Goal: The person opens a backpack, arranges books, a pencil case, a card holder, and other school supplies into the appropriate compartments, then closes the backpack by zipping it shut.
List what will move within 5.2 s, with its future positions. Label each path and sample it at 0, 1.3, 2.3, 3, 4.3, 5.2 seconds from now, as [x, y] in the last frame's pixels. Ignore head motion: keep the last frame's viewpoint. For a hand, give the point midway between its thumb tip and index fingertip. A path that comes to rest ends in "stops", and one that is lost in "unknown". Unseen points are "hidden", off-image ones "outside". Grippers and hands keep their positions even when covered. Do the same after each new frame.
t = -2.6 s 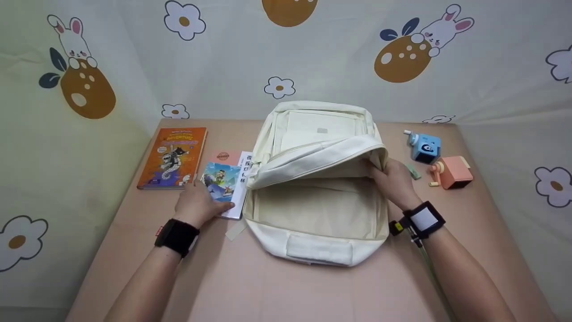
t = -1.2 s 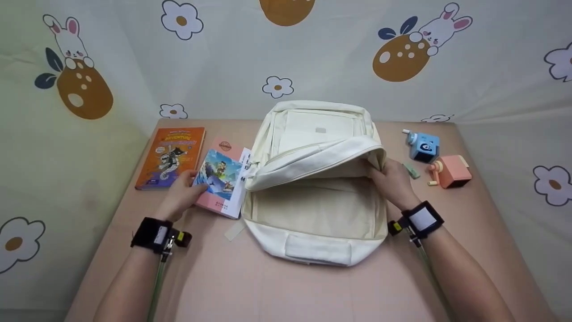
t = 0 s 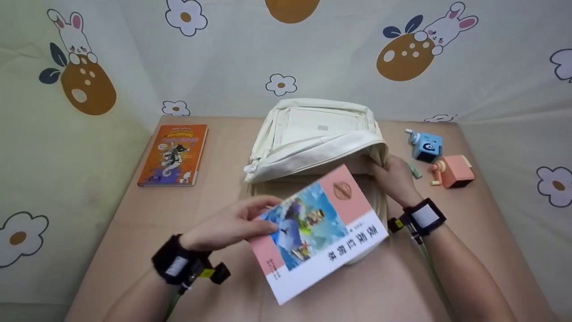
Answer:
pink and white illustrated book: [317, 232] [305, 186] [316, 180] stops
orange adventure book: [173, 156] [173, 156] [173, 156] [173, 156] [181, 158] [196, 166]
left hand: [276, 217] [289, 191] [294, 188] [240, 203] [195, 175] [184, 179]

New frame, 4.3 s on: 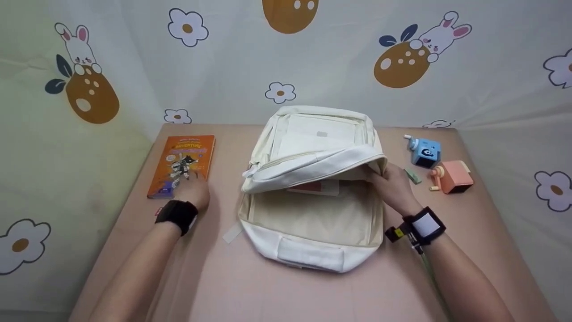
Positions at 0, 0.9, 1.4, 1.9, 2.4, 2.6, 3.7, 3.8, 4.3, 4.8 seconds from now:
orange adventure book: [182, 165] [197, 173] [197, 172] [195, 169] [194, 163] [195, 153] [337, 256] [332, 258] [310, 219] [303, 205]
left hand: [196, 182] [185, 186] [182, 189] [170, 180] [168, 167] [169, 160] [299, 233] [299, 235] [280, 214] [277, 196]

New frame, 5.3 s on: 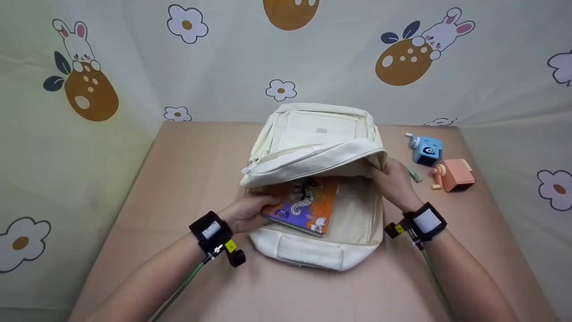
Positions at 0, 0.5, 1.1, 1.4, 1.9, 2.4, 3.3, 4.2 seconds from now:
orange adventure book: [302, 202] [305, 201] [309, 189] [311, 187] [312, 188] hidden hidden hidden
left hand: [279, 200] [273, 207] [279, 194] [281, 191] [267, 215] [249, 184] [251, 198] [256, 209]
right hand: [361, 161] [361, 161] [361, 161] [361, 161] [362, 163] [361, 171] [378, 196] [373, 191]

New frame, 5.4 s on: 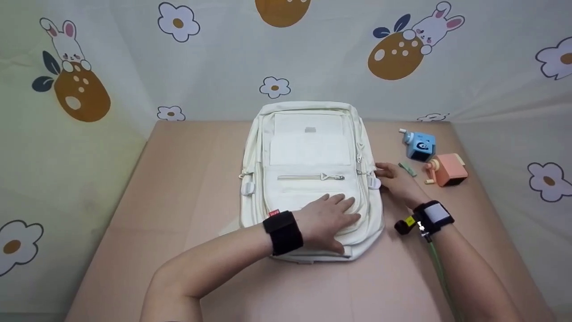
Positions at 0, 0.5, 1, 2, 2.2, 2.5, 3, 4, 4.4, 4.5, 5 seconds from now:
left hand: [349, 237] [351, 235] [350, 232] [369, 231] [369, 227] [367, 224] [365, 221] [362, 223] [361, 222] [361, 222] [352, 231]
right hand: [371, 173] [373, 178] [378, 184] [378, 190] [379, 192] [381, 197] [382, 205] [385, 215] [385, 227] [385, 231] [383, 234]

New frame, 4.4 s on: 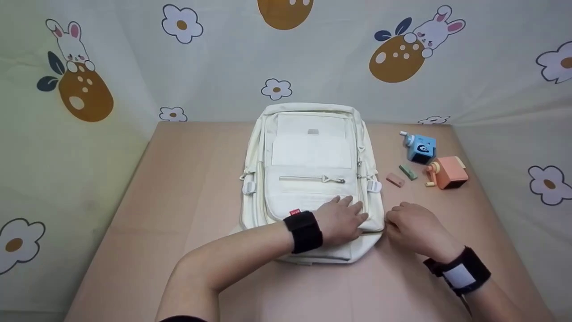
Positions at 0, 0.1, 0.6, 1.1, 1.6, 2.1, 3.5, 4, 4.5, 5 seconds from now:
left hand: [362, 224] [361, 224] [353, 232] [346, 223] [346, 224] [327, 230] [311, 223] [307, 224] [293, 228] [288, 222]
right hand: [385, 229] [385, 233] [384, 236] [383, 236] [366, 243] [363, 242] [347, 241] [321, 238] [322, 240] [309, 238]

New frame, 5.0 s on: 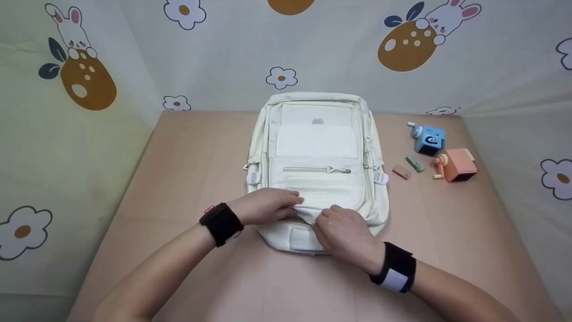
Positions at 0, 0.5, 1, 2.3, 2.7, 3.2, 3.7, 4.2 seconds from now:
left hand: [293, 213] [294, 211] [296, 217] [301, 240] [294, 233] [287, 235] [271, 234] [271, 230]
right hand: [314, 230] [310, 232] [323, 223] [321, 221] [320, 220] [309, 224] [313, 222] [307, 225]

